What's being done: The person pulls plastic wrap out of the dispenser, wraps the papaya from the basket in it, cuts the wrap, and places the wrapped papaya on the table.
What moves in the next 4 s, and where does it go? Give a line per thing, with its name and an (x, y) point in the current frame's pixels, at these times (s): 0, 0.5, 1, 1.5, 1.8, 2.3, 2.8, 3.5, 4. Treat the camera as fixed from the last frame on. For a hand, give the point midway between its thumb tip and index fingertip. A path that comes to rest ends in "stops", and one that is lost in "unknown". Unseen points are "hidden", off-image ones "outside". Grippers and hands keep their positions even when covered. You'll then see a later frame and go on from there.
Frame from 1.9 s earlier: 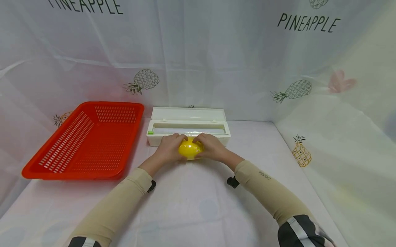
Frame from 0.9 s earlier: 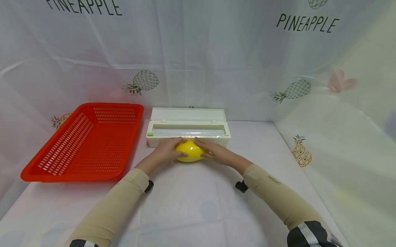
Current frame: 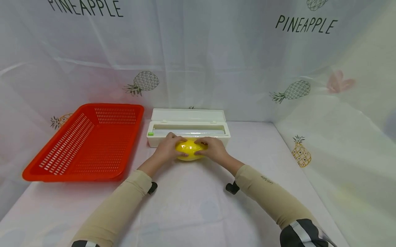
left hand: (186, 149) (185, 151) (179, 145) (160, 134) (153, 133) (154, 134) (153, 135) stops
right hand: (195, 149) (194, 151) (193, 152) (192, 154) (193, 153) (191, 153) (180, 143) (155, 134) (151, 134)

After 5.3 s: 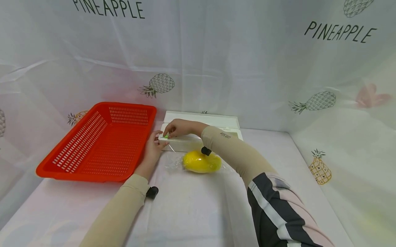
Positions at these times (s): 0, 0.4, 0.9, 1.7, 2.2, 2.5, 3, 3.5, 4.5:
green slide cutter: (166, 137) (167, 137) (168, 137) (174, 137) (178, 137) (182, 138) (192, 138) (203, 139) (213, 140)
right hand: (166, 138) (166, 140) (168, 141) (173, 143) (178, 143) (182, 143) (191, 144) (203, 145) (213, 146)

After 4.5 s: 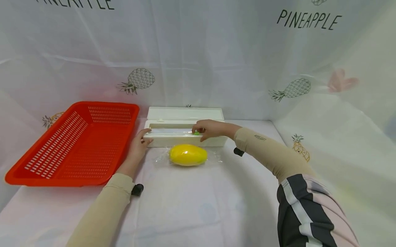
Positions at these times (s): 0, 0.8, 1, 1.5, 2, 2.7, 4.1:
green slide cutter: (197, 133) (208, 134) (209, 134) (208, 133) (208, 133) (211, 133) (225, 134)
right hand: (197, 140) (213, 142) (213, 142) (208, 138) (208, 137) (214, 142) (224, 141)

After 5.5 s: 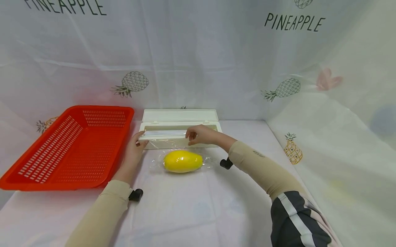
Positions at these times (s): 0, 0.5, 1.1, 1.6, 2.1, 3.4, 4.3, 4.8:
yellow papaya: (183, 161) (183, 161) (183, 161) (183, 161) (183, 161) (181, 157) (180, 158) (180, 152)
left hand: (144, 137) (140, 139) (140, 141) (142, 141) (145, 143) (169, 147) (172, 150) (172, 151)
right hand: (188, 142) (185, 144) (178, 148) (185, 149) stops

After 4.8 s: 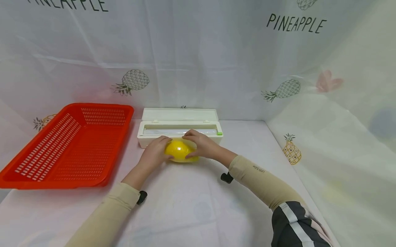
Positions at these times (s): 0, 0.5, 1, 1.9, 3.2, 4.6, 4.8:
yellow papaya: (181, 151) (179, 150) (181, 157) (180, 155) (180, 157) (182, 166) (185, 167)
sheet of clear plastic wrap: (181, 150) (179, 150) (181, 157) (180, 155) (180, 157) (178, 172) (181, 172)
left hand: (172, 150) (174, 149) (174, 154) (172, 152) (175, 155) (181, 161) (183, 162)
right hand: (183, 149) (183, 151) (185, 155) (182, 152) (179, 154) (187, 169) (189, 170)

